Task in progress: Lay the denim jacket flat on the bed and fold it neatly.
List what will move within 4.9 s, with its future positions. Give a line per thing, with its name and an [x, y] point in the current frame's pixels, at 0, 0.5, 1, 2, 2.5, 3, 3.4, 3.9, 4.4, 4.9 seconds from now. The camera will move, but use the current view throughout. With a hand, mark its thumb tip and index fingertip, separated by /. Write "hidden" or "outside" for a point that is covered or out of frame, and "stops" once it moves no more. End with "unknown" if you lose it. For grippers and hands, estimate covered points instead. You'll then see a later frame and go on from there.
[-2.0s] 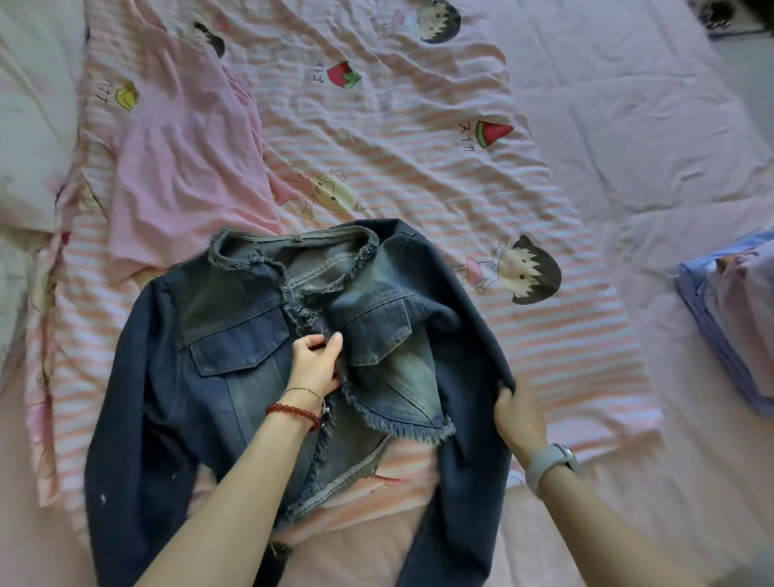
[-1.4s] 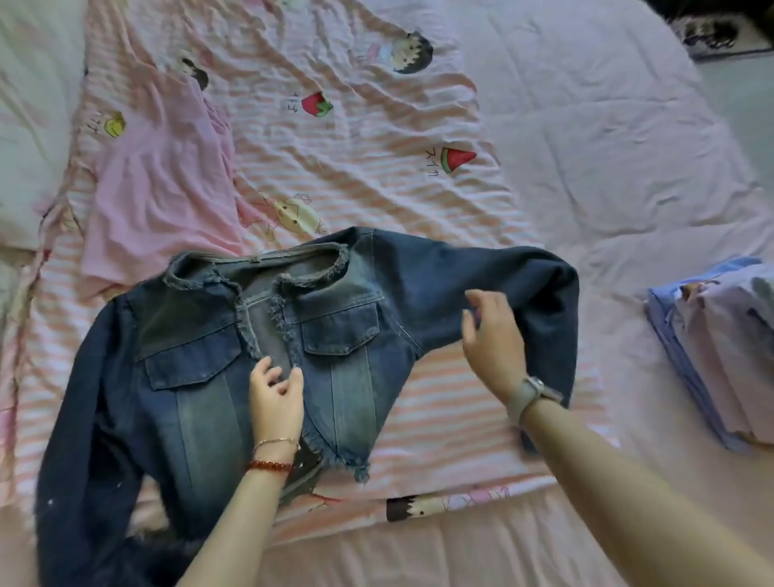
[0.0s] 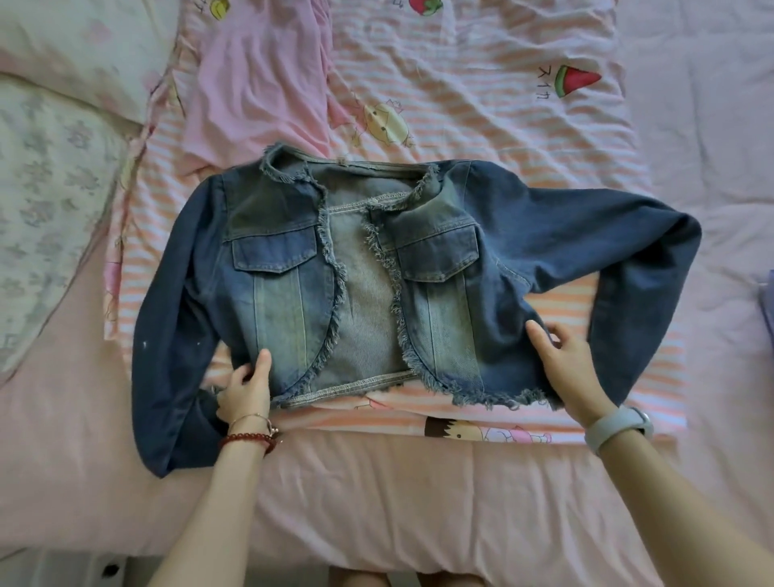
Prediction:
blue denim jacket: [381, 284] [369, 287] [360, 284] [362, 280] [351, 273] [422, 254] [409, 250] [451, 240] [432, 245] [466, 225]
left hand: [261, 351]/[259, 365] [234, 391]/[224, 399] [302, 233]/[307, 209] [343, 346]/[339, 306] [483, 270]/[483, 237] [530, 266]/[548, 234] [564, 247]/[557, 216] [608, 248]/[602, 224] [597, 255]/[591, 227] [511, 195]/[529, 204]
right hand: [527, 321]/[523, 330] [526, 364]/[541, 352] [386, 223]/[376, 192] [396, 356]/[399, 312] [628, 274]/[629, 280] outside [704, 255]/[682, 261] outside [747, 249]/[718, 241] outside

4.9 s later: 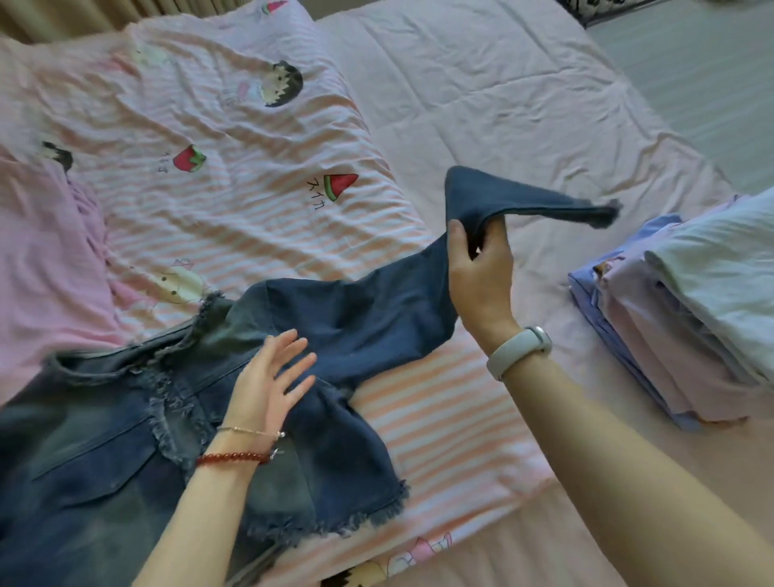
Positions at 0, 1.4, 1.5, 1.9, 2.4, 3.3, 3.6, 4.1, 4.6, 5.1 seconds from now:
blue denim jacket: [181, 430] [139, 498] [135, 500] [157, 480] [138, 491] [55, 546] [113, 509] [73, 534] [114, 501] [125, 496]
left hand: [274, 335]/[301, 332] outside outside [136, 475]/[102, 445] [44, 523]/[33, 551] outside outside/[5, 519] outside [12, 537]/outside outside
right hand: [456, 219]/[462, 212] [312, 445]/[306, 416] [299, 439]/[296, 406] [254, 388]/[259, 347] [216, 418]/[217, 374] outside outside/[77, 582] [71, 488]/[70, 498] outside/[38, 545] outside

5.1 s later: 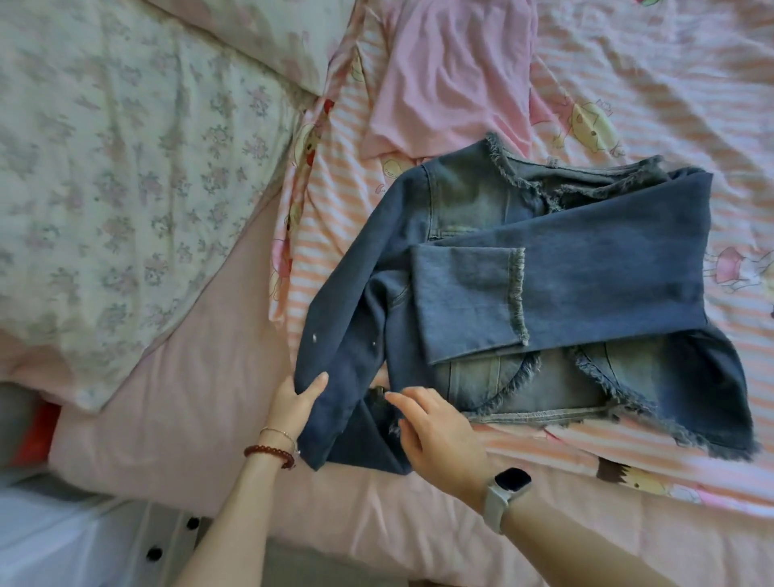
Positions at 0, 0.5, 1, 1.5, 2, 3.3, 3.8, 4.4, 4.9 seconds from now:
blue denim jacket: [526, 297] [508, 305] [512, 306] [504, 305] [521, 311] [560, 293] [550, 289] [569, 292] [543, 292]
left hand: [328, 372]/[318, 373] [242, 315]/[268, 316] [319, 339]/[315, 318] [275, 374]/[273, 378] [405, 324]/[405, 338] [560, 296]/[541, 254] [622, 346]/[646, 302] [663, 336]/[661, 329] [552, 285]/[525, 270]
right hand: [402, 419]/[387, 394] [347, 423]/[343, 427] [339, 400]/[341, 396] [364, 386]/[356, 373] [454, 411]/[428, 394] outside outside/[749, 287] outside [606, 315]/[607, 276]

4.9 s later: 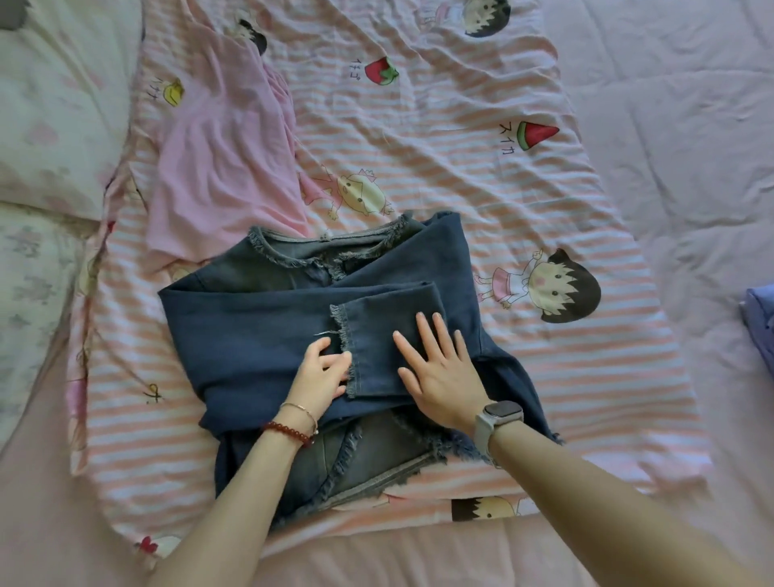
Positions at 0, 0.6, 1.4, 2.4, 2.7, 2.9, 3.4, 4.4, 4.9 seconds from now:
blue denim jacket: [345, 357] [333, 357] [292, 367] [259, 386] [275, 386] [283, 382] [271, 379] [265, 408] [270, 489]
left hand: [348, 349]/[332, 336] [425, 398]/[418, 347] [217, 348]/[269, 360] [195, 414]/[191, 424] [208, 412]/[194, 402] [216, 404]/[202, 391] [205, 364]/[206, 382] [287, 434]/[291, 398] [174, 453]/[188, 404]
right hand: [403, 363]/[398, 324] [495, 422]/[522, 386] [274, 479]/[263, 466] [290, 383]/[284, 339] [257, 322]/[256, 282] [254, 317]/[256, 282] [297, 339]/[317, 323] [289, 358]/[287, 364] [343, 495]/[334, 502]

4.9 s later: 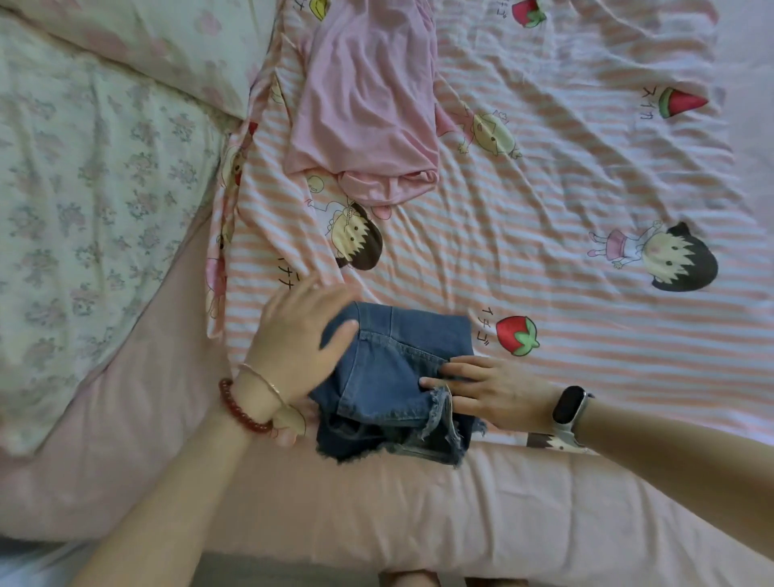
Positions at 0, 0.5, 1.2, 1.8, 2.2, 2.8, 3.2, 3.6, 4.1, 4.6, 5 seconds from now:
blue denim jacket: [393, 378] [404, 378] [401, 375] [403, 390] [541, 468] outside outside outside outside outside outside
left hand: [358, 316]/[358, 283] [418, 411]/[386, 333] [406, 410]/[380, 337] [363, 375]/[303, 320] [496, 417]/[479, 397] outside outside outside outside outside outside
right hand: [463, 394]/[446, 401] [439, 401]/[449, 374] [432, 360]/[442, 348] [456, 379]/[471, 336] [623, 470]/[615, 432] outside outside outside outside outside outside

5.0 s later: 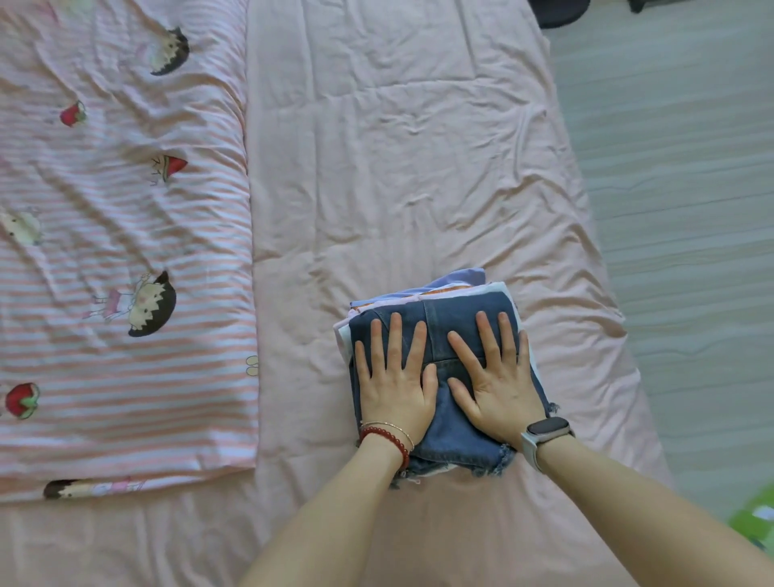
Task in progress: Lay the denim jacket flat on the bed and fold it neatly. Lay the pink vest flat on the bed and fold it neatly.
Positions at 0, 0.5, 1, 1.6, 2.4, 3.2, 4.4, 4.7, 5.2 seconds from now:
blue denim jacket: [444, 381] [448, 344] [448, 344] [448, 344] hidden hidden hidden hidden hidden
left hand: [429, 372]/[415, 331] [397, 327]/[384, 282] [136, 526]/[134, 473] outside outside outside outside outside outside
right hand: [450, 375]/[452, 326] [468, 323]/[455, 296] [215, 513]/[208, 467] outside outside outside outside outside outside

